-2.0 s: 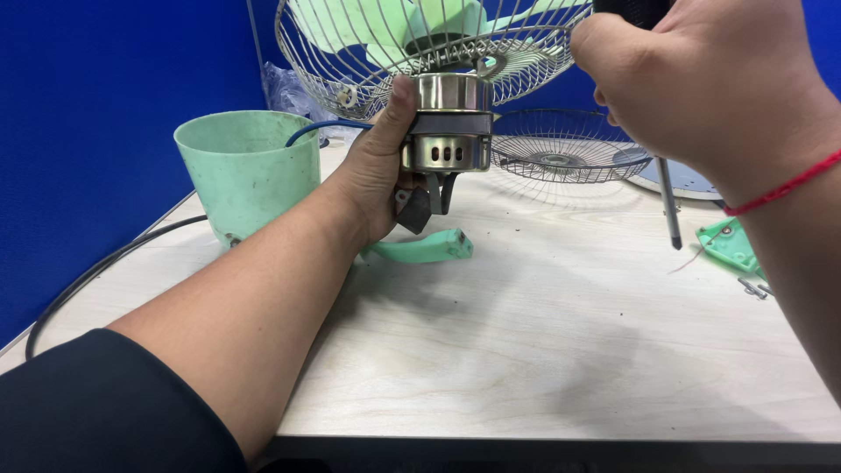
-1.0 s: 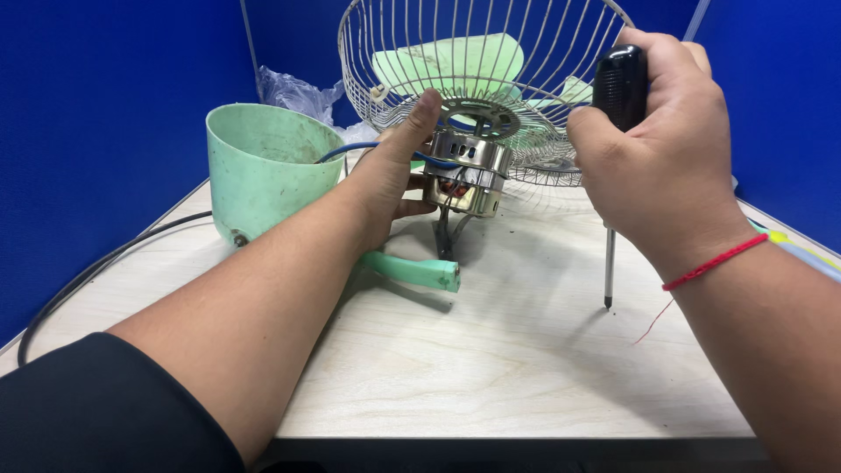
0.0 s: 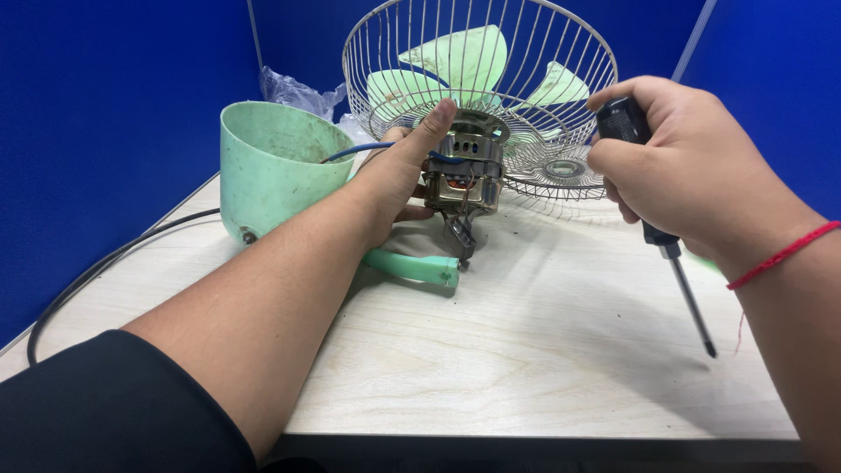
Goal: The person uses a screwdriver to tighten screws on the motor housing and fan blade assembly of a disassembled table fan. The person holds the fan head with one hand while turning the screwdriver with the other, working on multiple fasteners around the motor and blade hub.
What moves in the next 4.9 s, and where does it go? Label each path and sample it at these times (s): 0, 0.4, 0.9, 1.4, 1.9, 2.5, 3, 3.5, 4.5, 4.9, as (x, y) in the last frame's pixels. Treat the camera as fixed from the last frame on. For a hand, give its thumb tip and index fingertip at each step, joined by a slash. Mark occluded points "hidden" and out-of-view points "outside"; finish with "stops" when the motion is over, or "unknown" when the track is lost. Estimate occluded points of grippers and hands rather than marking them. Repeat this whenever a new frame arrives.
fan head with motor, wire guard and green blades: (473, 121) (466, 118) (461, 115) (468, 113) (478, 109) (458, 103) (457, 103) (458, 102) (470, 103) (478, 106)
black-handled screwdriver: (660, 229) (629, 247) (619, 209) (626, 227) (633, 230) (613, 207) (579, 263) (552, 263) stops
left hand: (445, 105)/(435, 142) (447, 106)/(454, 143) (468, 166)/(441, 145) (478, 179)/(435, 120) (474, 180)/(443, 126) (458, 133)/(449, 144) (456, 133)/(447, 148) (468, 136)/(455, 142) (490, 153)/(456, 136) (493, 165)/(465, 143)
right hand: (589, 161)/(583, 115) (542, 194)/(533, 136) (546, 168)/(522, 120) (543, 167)/(532, 149) (586, 126)/(552, 143) (658, 84)/(639, 104) (628, 221)/(618, 241) (511, 160)/(512, 164) (503, 162)/(508, 164) (541, 164)/(546, 162)

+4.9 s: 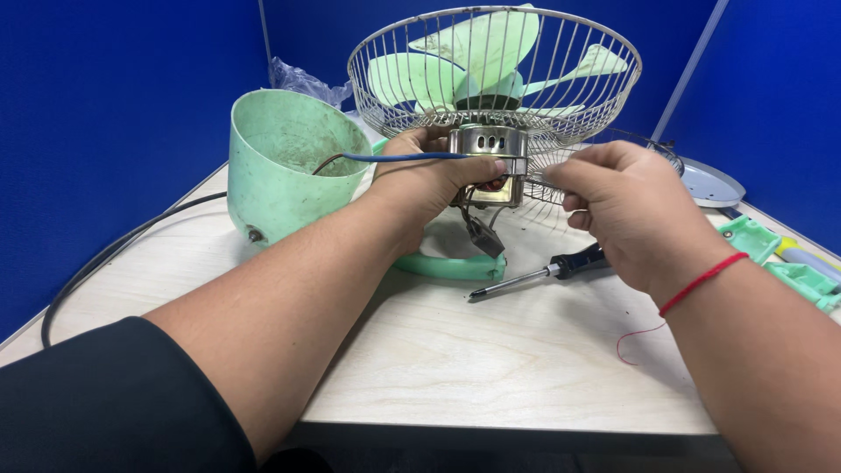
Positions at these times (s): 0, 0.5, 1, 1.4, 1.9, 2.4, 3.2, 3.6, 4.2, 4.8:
fan head with motor, wire guard and green blades: (491, 110) (499, 116) (498, 108) (505, 110) (507, 109) (513, 106) (517, 106) (519, 101) (525, 105) (527, 119)
black-handled screwdriver: (562, 267) (562, 267) (562, 267) (562, 267) (658, 240) (661, 40) (642, 56) (658, 51) (645, 54) (632, 63)
left hand: (505, 170)/(477, 147) (506, 177)/(478, 149) (513, 177)/(491, 121) (513, 175)/(493, 124) (512, 171)/(495, 125) (513, 173)/(497, 129) (516, 169)/(498, 128) (506, 171)/(476, 118) (512, 177)/(475, 127) (511, 183)/(479, 133)
right hand: (552, 170)/(556, 168) (577, 155)/(638, 72) (602, 168)/(689, 115) (655, 263)/(641, 199) (661, 217)/(641, 182) (706, 71)/(693, 39) (702, 33)/(686, 17) (711, 21)/(693, 15) outside/(685, 7) outside

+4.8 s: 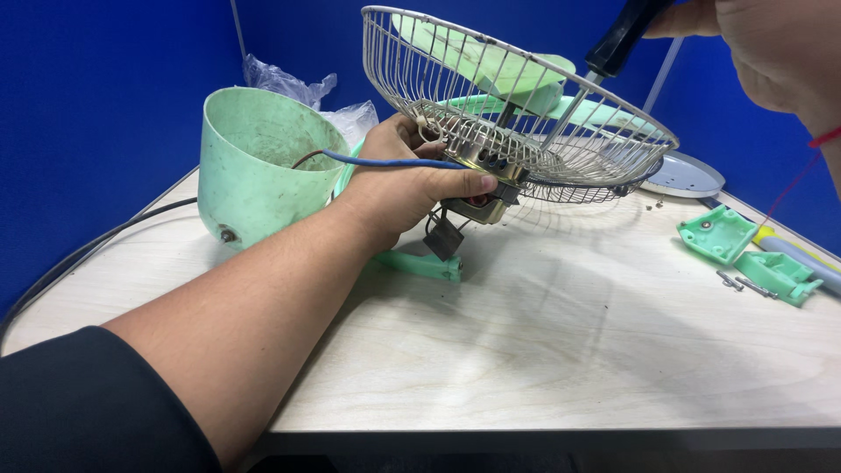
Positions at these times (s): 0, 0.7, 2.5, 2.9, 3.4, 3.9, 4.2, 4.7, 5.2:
fan head with motor, wire guard and green blades: (505, 116) (516, 132) (524, 145) (528, 154) (532, 153) (535, 160) (537, 164) (535, 166) (529, 160)
black-handled screwdriver: (605, 59) (597, 73) hidden hidden hidden (650, 142) (651, 151) (680, 149) (677, 129)
left hand: (489, 180)/(458, 131) (489, 199)/(485, 144) (487, 197)/(495, 144) (487, 204)/(498, 137) (485, 204)/(499, 147) (485, 208)/(502, 140) (484, 215)/(505, 142) (477, 217)/(508, 156) (478, 208)/(498, 146)

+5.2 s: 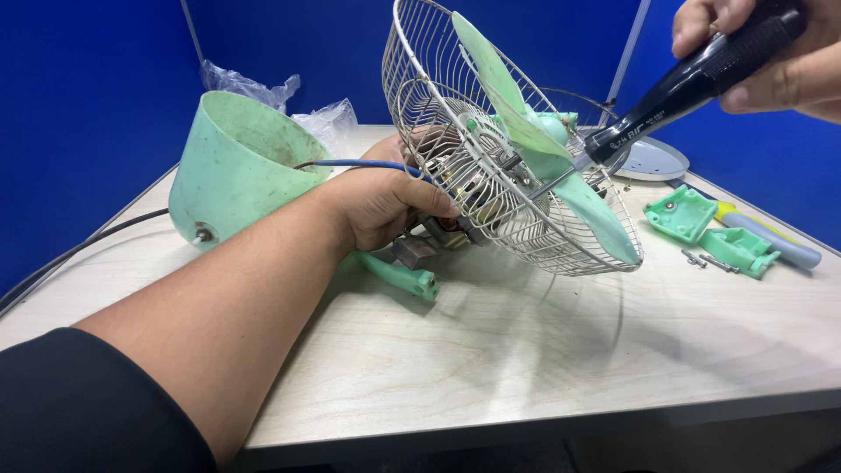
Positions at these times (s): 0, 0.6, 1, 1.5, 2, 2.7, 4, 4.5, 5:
black-handled screwdriver: (637, 124) (630, 123) (627, 123) (628, 133) (623, 126) (623, 128) (622, 122) (615, 129) (620, 133)
right hand: (708, 104)/(703, 36) (693, 44)/(683, 40) (691, 29)/(682, 32) (697, 16)/(694, 49) (700, 31)/(685, 47) (712, 30)/(694, 33) (718, 34)/(711, 28) (685, 37)/(670, 16) (684, 56)/(672, 25)

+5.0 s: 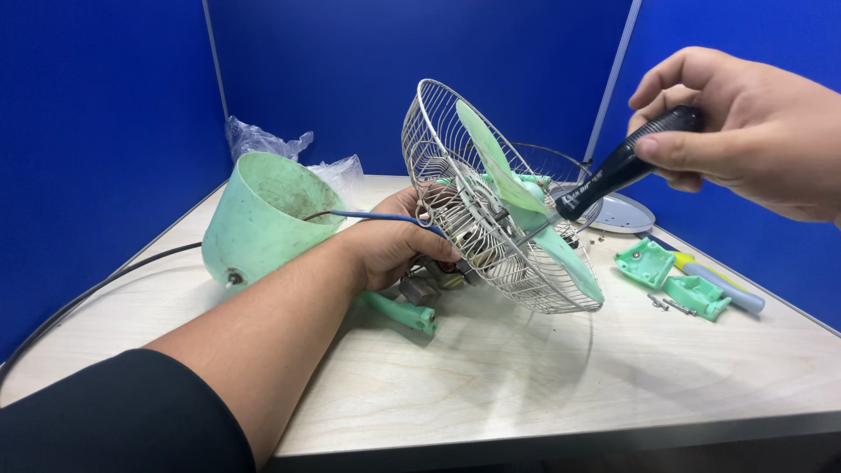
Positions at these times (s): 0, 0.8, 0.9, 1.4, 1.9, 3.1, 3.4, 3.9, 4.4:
black-handled screwdriver: (589, 193) (597, 201) (591, 186) (578, 193) (587, 198) (590, 204) (584, 197) (587, 215) (584, 208)
right hand: (633, 139)/(624, 113) (637, 127)/(636, 122) (630, 112)/(627, 110) (641, 127)/(629, 100) (642, 149)/(632, 123) (648, 135)/(634, 132) (639, 127)/(626, 129) (639, 133)/(622, 140) (635, 122)/(618, 134)

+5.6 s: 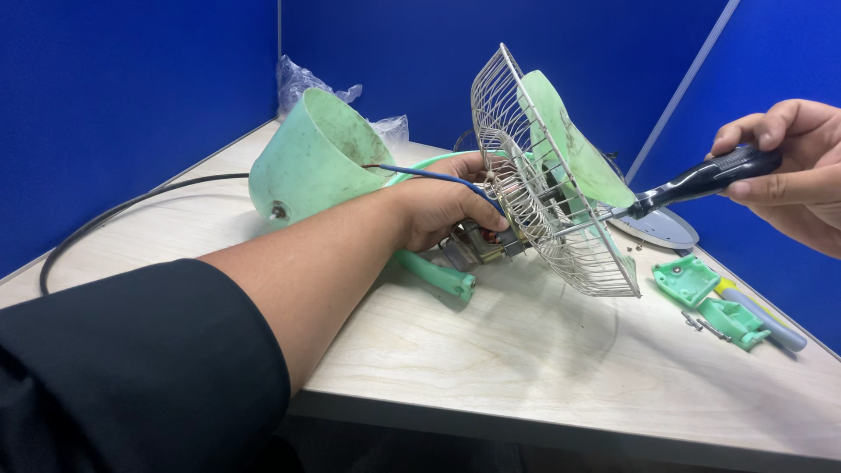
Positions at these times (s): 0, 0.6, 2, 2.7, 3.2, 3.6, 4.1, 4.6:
black-handled screwdriver: (654, 198) (647, 215) (639, 219) (639, 225) (634, 234) (641, 254) (647, 267) (657, 267)
small metal nut: hidden hidden hidden hidden (505, 270) (478, 259) (469, 260) (457, 257)
left hand: (501, 224)/(519, 172) (501, 247)/(486, 231) (501, 252)/(528, 241) (504, 254)/(541, 250) (502, 265)/(513, 295) (476, 260)/(475, 275) (468, 258)/(462, 267) (461, 255)/(455, 266)
right hand: (731, 179)/(750, 145) (695, 170)/(684, 194) (692, 195)/(689, 189) (699, 204)/(699, 196) (701, 213)/(702, 223) (709, 242)/(692, 263) (717, 252)/(682, 270) (736, 247)/(693, 270)

